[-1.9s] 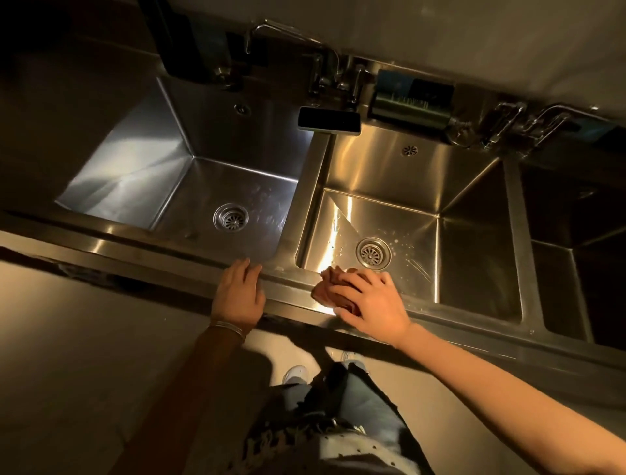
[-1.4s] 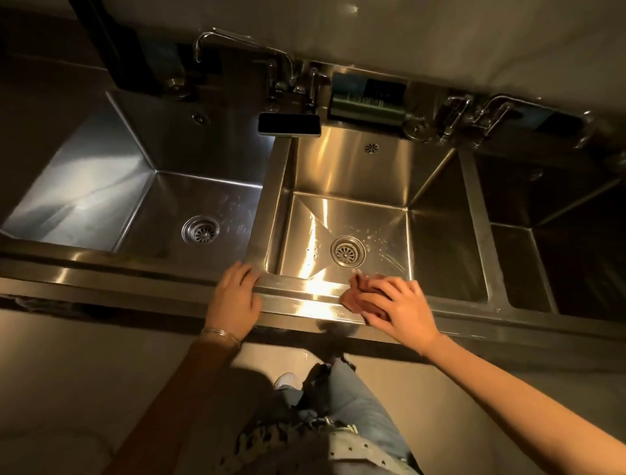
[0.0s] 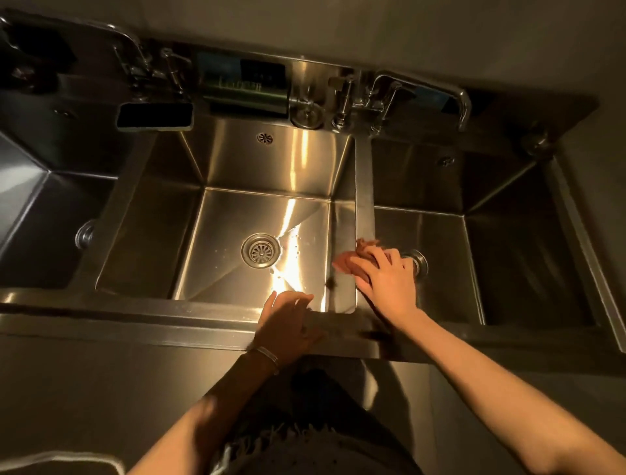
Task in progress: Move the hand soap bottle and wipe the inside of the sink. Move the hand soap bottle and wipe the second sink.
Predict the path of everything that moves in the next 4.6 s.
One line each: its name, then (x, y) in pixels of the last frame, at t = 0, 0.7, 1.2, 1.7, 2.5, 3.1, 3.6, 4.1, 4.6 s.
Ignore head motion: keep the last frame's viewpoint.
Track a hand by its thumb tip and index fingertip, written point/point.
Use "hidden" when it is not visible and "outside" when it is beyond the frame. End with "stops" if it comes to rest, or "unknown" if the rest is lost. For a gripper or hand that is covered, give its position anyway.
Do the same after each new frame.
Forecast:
reddish-brown cleaning cloth: (356, 259) (356, 204) (354, 175) (352, 169) (306, 152) (300, 142) (252, 111) (242, 108) (216, 100)
green hand soap pump bottle: (246, 95) (246, 95) (246, 95) (246, 95) (252, 93) (250, 81) (200, 125) (182, 142) (179, 161)
left hand: (323, 330)/(311, 296) (370, 290)/(346, 269) (370, 288)/(347, 266) (297, 173)/(297, 146) (250, 101)/(259, 73) (248, 96)/(250, 62) (200, 148)/(180, 111) (187, 159)/(162, 126) (184, 173)/(160, 145)
right hand: (358, 277)/(357, 260) (362, 213)/(357, 199) (361, 185)/(357, 172) (355, 179)/(352, 165) (304, 160)/(302, 146) (298, 153)/(296, 137) (255, 124)/(248, 104) (241, 112)/(240, 102) (212, 106)/(212, 95)

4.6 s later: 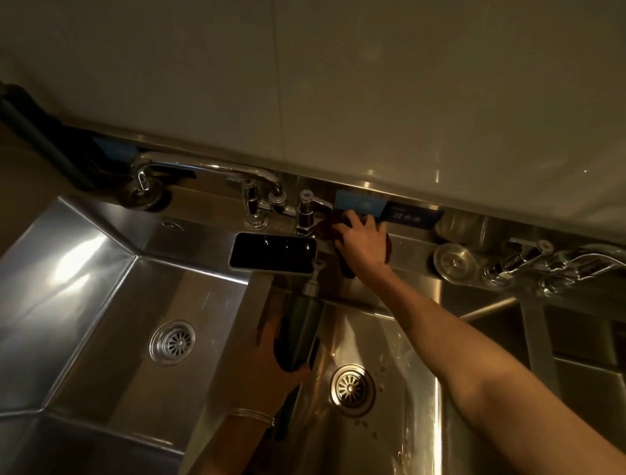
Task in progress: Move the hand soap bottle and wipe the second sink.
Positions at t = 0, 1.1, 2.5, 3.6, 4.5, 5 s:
reddish-brown cleaning cloth: (340, 233) (400, 282) (474, 306) (469, 264) (424, 257) (444, 262)
green hand soap pump bottle: (300, 327) (344, 269) (382, 200) (377, 204) stops
round metal sink stopper: (455, 262) (455, 262) (455, 262) (381, 330) (355, 337) (354, 331)
left hand: (311, 359)/(282, 309) (356, 306)/(327, 255) (389, 233)/(358, 195) (383, 330)/(388, 323) (357, 338)/(364, 331) (356, 330)/(364, 324)
right hand: (336, 241)/(335, 225) (398, 293)/(397, 278) (476, 318)/(468, 295) (474, 275)/(467, 251) (425, 256)/(427, 239) (443, 270)/(445, 255)

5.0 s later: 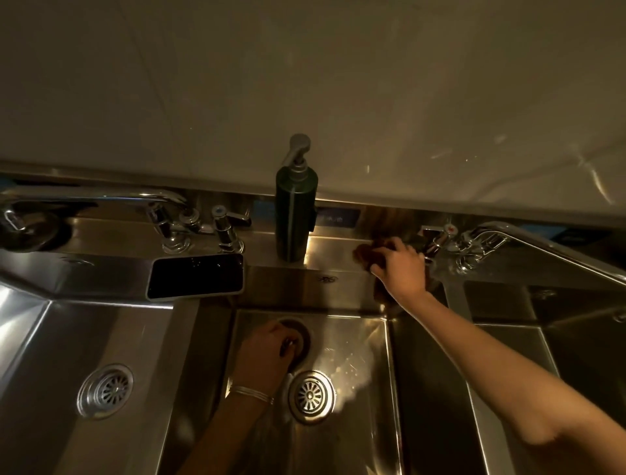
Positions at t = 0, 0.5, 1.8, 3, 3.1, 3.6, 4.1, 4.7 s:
reddish-brown cleaning cloth: (373, 257) (376, 259) (455, 328) outside outside outside (352, 422) (294, 285)
round metal sink stopper: (291, 342) (304, 322) (392, 256) (386, 256) stops
left hand: (292, 341)/(300, 333) (301, 325)/(307, 317) (388, 253)/(387, 248) outside outside outside outside (218, 420)/(221, 410)
right hand: (372, 265)/(374, 250) (377, 269)/(379, 254) (455, 332)/(456, 313) outside outside outside (356, 435)/(343, 409) (299, 300)/(286, 289)

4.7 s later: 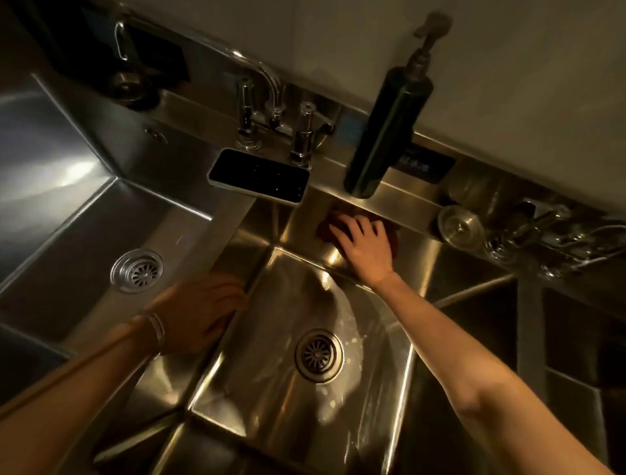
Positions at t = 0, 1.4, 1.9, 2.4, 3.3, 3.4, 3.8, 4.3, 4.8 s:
reddish-brown cleaning cloth: (347, 228) (377, 242) (412, 272) (420, 286) (367, 268) (366, 274) (318, 248) (367, 307) (271, 311)
left hand: (240, 310)/(242, 310) (239, 319)/(262, 307) (249, 310)/(269, 296) (246, 310)/(265, 297) (250, 310)/(259, 300) (249, 309)/(257, 300) (246, 307)/(256, 301) (231, 311)/(239, 309) (171, 380)/(180, 369)
right hand: (348, 244)/(337, 229) (382, 256)/(379, 236) (418, 284)/(417, 267) (424, 296)/(422, 277) (366, 281)/(358, 260) (360, 288)/(354, 269) (313, 263)/(312, 258) (364, 308)/(358, 297) (263, 308)/(251, 297)

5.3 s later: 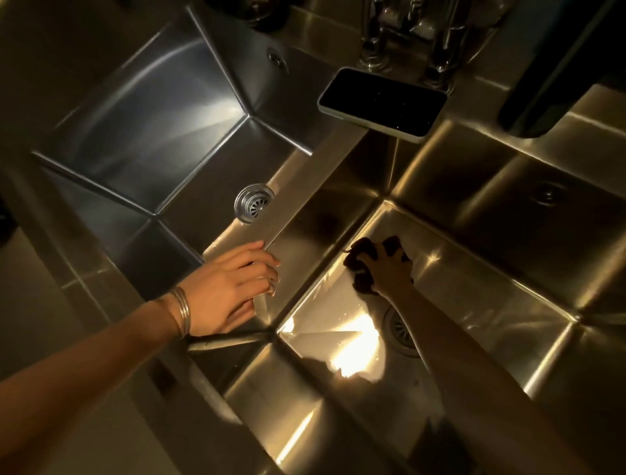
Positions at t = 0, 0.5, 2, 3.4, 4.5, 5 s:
reddish-brown cleaning cloth: (370, 260) (322, 236) (264, 379) (273, 399) hidden hidden
left hand: (257, 299)/(273, 291) (258, 298)/(269, 289) (284, 250)/(303, 238) (287, 258)/(298, 246) (281, 264)/(300, 251) (280, 268)/(296, 248)
right hand: (369, 279)/(360, 253) (303, 250)/(312, 224) (272, 392)/(257, 360) (290, 451)/(263, 396) unknown

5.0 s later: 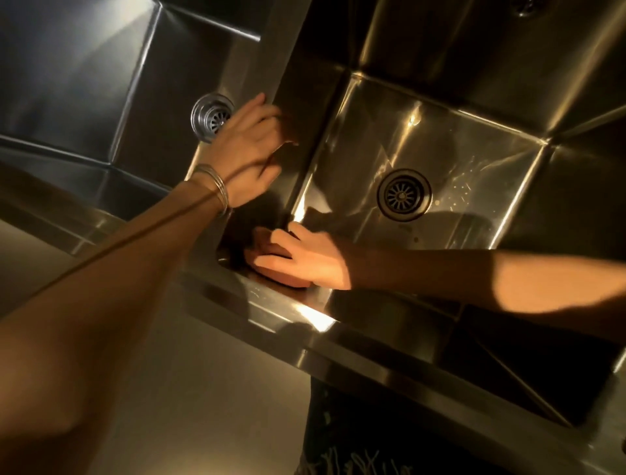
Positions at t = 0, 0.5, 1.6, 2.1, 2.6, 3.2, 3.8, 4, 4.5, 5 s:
reddish-brown cleaning cloth: hidden (263, 244) hidden hidden (333, 267) (374, 280) (400, 267) (406, 272) (411, 275) (419, 274)
left hand: (278, 162)/(284, 139) (274, 122)/(293, 96) (284, 102)/(301, 90) (280, 159)/(292, 145) (300, 266)/(298, 251) (305, 268)/(306, 254) (350, 258)/(365, 236) (367, 256)/(390, 243) (383, 276)/(417, 290) (394, 272)/(428, 293)

